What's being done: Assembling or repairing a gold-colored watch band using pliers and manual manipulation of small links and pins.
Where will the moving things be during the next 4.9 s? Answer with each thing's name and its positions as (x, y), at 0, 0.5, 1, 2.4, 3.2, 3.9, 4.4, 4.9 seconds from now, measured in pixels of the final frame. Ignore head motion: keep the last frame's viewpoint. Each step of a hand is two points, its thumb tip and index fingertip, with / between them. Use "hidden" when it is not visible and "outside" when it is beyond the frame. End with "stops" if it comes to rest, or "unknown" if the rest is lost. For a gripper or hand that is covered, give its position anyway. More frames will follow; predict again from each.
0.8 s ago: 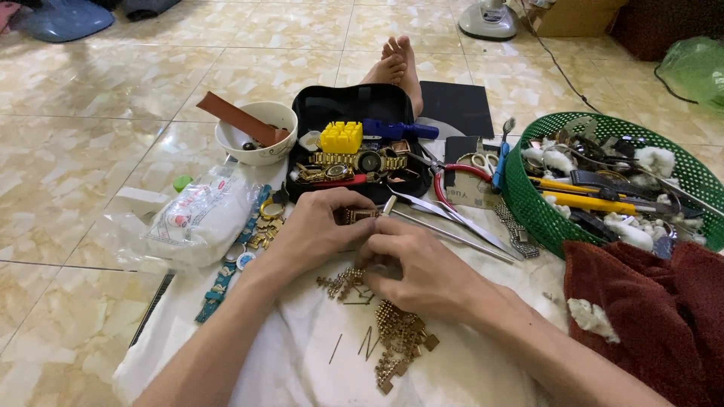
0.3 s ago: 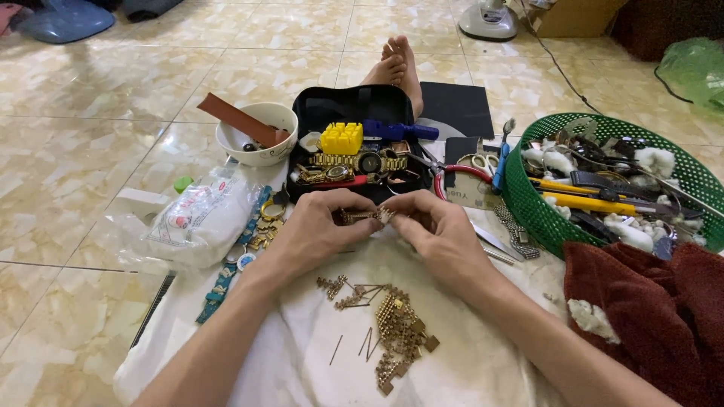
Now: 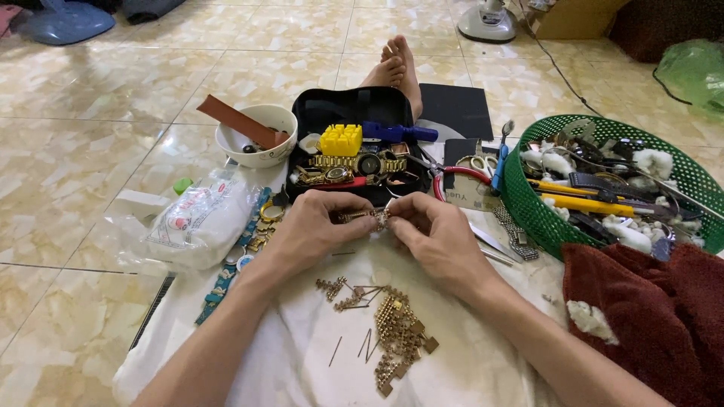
thin metal link pin: (343, 253) (343, 253) (343, 253) (343, 253) (386, 229) (377, 214) (376, 214) hidden
right hand: (394, 225)/(381, 217) (391, 226)/(379, 215) (391, 228)/(380, 216) (359, 251)/(351, 247) (391, 242)/(394, 240) (388, 212)/(381, 205) (388, 212)/(380, 207) (383, 214)/(376, 209)

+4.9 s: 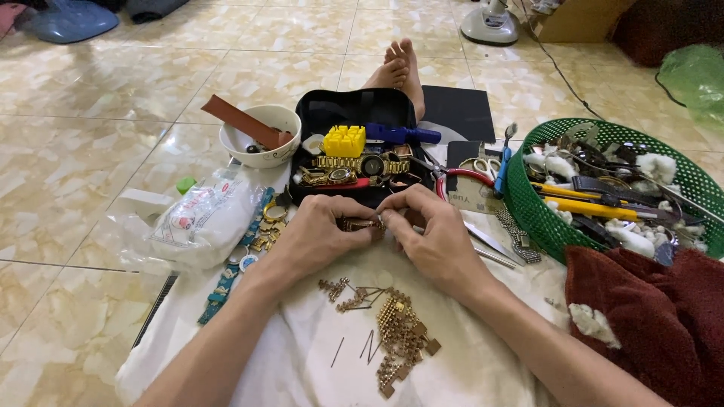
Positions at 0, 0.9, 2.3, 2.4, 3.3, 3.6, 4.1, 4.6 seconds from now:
small metal watch hammer: (447, 237) (447, 237) (447, 237) (447, 237) (447, 237) (447, 237) (446, 235) (439, 221)
right hand: (386, 215)/(379, 211) (394, 208)/(388, 193) (385, 215)/(380, 204) (386, 214)/(381, 203) (393, 224)/(379, 215) (392, 234)/(382, 231) (418, 224)/(416, 221) (421, 212)/(408, 205)

